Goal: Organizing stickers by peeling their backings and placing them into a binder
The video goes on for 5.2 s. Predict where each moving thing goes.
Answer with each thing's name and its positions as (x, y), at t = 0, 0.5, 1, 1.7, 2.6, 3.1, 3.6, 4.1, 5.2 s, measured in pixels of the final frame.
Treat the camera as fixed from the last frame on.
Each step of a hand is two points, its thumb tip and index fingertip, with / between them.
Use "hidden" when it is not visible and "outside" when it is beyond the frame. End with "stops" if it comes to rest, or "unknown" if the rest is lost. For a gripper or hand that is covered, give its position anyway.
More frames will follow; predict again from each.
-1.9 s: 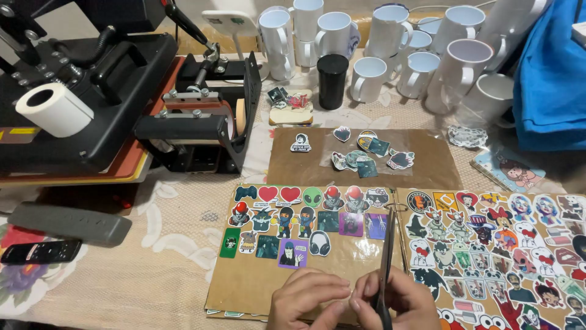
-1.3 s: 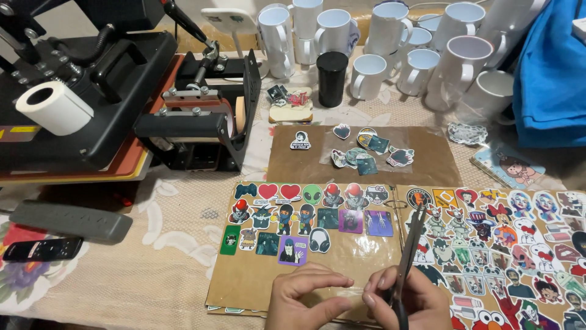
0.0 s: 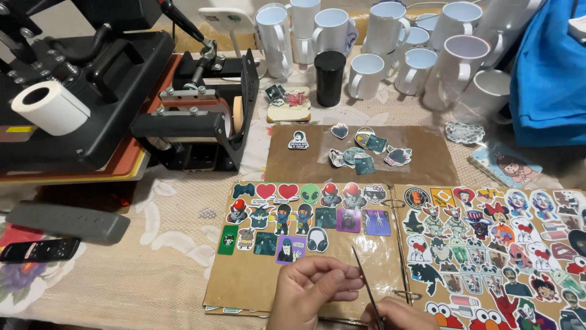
black-handled scissors: (370, 293) (366, 284) (436, 202) (444, 157) stops
dark flaming heart sticker: (397, 157) (397, 157) (397, 157) (388, 156) (397, 186) (384, 266) (380, 307) (378, 307) (357, 296)
strip of clear tape: (355, 276) (350, 256) hidden hidden hidden hidden hidden hidden hidden
left hand: (343, 272)/(348, 271) (355, 266)/(355, 258) (332, 246)/(320, 224) (304, 226)/(289, 206) (309, 231)/(296, 208) (362, 295)/(368, 281) (356, 308)/(361, 295) (373, 323)/(368, 306) unknown
right hand: (370, 322)/(362, 324) (369, 298)/(376, 285) (429, 224)/(438, 188) (389, 163)/(396, 148) (409, 199)/(411, 196) (380, 296)/(388, 288) (391, 314)/(375, 314) outside/(382, 314) (377, 327)/(374, 313)

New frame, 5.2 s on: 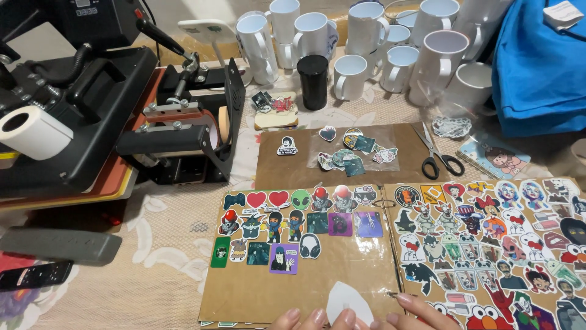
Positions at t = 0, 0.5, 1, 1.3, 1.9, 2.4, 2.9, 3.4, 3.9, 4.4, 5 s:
black-handled scissors: (434, 152) (434, 152) (434, 152) (434, 152) (434, 152) (434, 152) (434, 152) (433, 154) (439, 137) (437, 167) (367, 135)
dark flaming heart sticker: (349, 304) (346, 306) (347, 288) (341, 271) (328, 249) (325, 251) (329, 246) stops
clear plastic bag of stickers: (451, 126) (451, 126) (451, 126) (451, 126) (451, 126) (451, 126) (451, 126) (451, 126) (399, 149) (334, 176) (335, 176)
right hand: outside/(370, 318) (368, 328)/(362, 307) (357, 295)/(362, 283) (355, 269)/(355, 257) (338, 246)/(343, 225) (332, 246)/(343, 220) (344, 244)/(348, 218) (436, 167)/(445, 161) (434, 166)/(441, 141) (414, 189)/(417, 172) (352, 153)/(366, 146)

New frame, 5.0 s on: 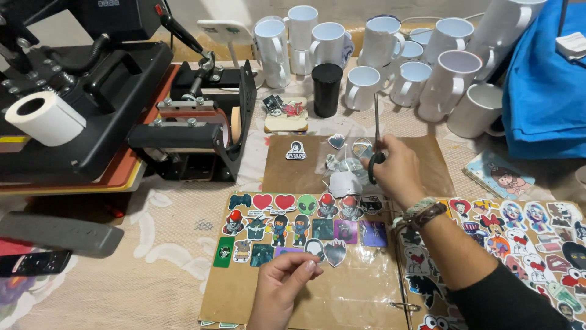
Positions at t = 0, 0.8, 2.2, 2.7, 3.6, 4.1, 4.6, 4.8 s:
black-handled scissors: (377, 145) (347, 136) (472, 80) (373, 295) (375, 287) (372, 292) (434, 191) (438, 171)
clear plastic bag of stickers: (344, 183) (344, 183) (435, 138) (450, 153) stops
left hand: (312, 264)/(318, 259) (306, 269)/(313, 264) (299, 274)/(306, 268) (335, 265)/(344, 258) (332, 267)/(344, 261) (350, 270)/(347, 257) (328, 275)/(315, 253) (304, 269)/(298, 249)
right hand: (361, 161)/(376, 156) (358, 158)/(348, 147) (490, 109)/(484, 98) outside/(373, 318) (351, 314)/(366, 303) (372, 296)/(376, 290) (435, 212)/(436, 187) (447, 188)/(443, 172)

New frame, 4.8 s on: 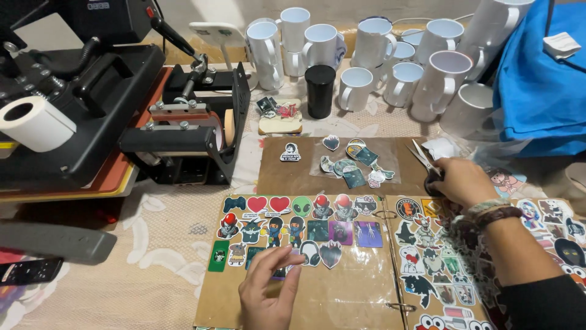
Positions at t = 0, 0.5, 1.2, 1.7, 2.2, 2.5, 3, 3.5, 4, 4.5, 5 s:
pink Hello Kitty sticker: (375, 179) (372, 174) (363, 251) (376, 320) (369, 323) (366, 319) (355, 257) (347, 253) (347, 255) (352, 253) (352, 253)
left hand: (296, 267)/(290, 247) (274, 263)/(268, 243) (328, 295)/(300, 282) (365, 328)/(365, 317) (347, 322)/(359, 314) (352, 326)/(282, 284) (349, 292)/(323, 246) (366, 317)/(339, 252) (356, 297)/(335, 247) (329, 272)/(334, 264) (319, 269)/(325, 260)
right hand: (438, 184)/(434, 169) (371, 181)/(379, 168) (398, 287)/(378, 259) outside/(389, 325) outside/(382, 329) outside/(379, 326) (363, 250)/(366, 235) (355, 248)/(359, 237) (349, 249)/(356, 234) (439, 183)/(443, 167) (434, 183)/(438, 170)

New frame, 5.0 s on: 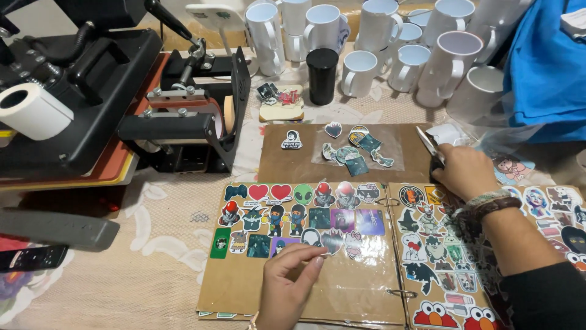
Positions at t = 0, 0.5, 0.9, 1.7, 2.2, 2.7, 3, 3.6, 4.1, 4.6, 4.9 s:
black-handled scissors: (434, 154) (395, 222) (369, 260) (387, 255) (381, 292) (365, 293) (366, 292) (423, 190) (432, 154) (422, 147) (422, 147)
strip of clear tape: hidden (330, 259) (341, 271) (350, 275) (346, 262) (351, 266) (351, 266) hidden hidden hidden hidden
left hand: (320, 260)/(327, 251) (320, 257)/(332, 250) (331, 270)/(341, 265) (347, 282)/(344, 270) (337, 266)/(341, 260) (347, 267)/(350, 265) (347, 266)/(350, 264) (311, 262)/(319, 242) (301, 262)/(306, 256) (296, 265)/(301, 261) (290, 263)/(296, 260)
right hand: (439, 173)/(444, 159) (376, 244)/(381, 226) (346, 281)/(352, 270) (356, 280)/(369, 276) (363, 322)/(368, 313) (364, 323)/outside (364, 324)/(366, 329) (418, 219)/(425, 193) (436, 167)/(433, 151) (361, 147)/(374, 131) (360, 145)/(370, 134)

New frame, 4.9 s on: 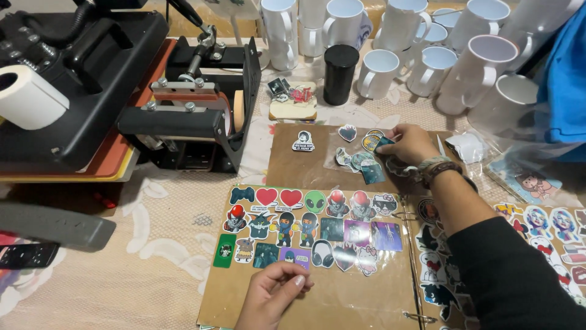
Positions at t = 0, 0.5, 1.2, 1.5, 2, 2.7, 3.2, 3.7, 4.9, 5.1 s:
square dark teal sticker: (384, 144) (410, 149) (415, 151) (418, 152) (423, 153) stops
round pale green sticker: hidden hidden (372, 138) (382, 146) (386, 282) outside outside (389, 328) (398, 271) (396, 266)
round black and yellow sticker: hidden (372, 143) (382, 127) (394, 131) (411, 313) hidden hidden outside hidden hidden
left hand: (301, 278)/(307, 275) (305, 277)/(311, 273) (305, 275)/(311, 270) (305, 274)/(311, 269) (365, 319)/(347, 289) outside outside (384, 328)/(356, 290) outside/(381, 300) outside/(384, 295)
right hand: (377, 152)/(388, 141) (414, 142)/(415, 135) (374, 138)/(381, 139) (386, 140)/(389, 143) (417, 316)/(405, 296) outside outside outside (405, 270)/(419, 278) (401, 264)/(415, 271)

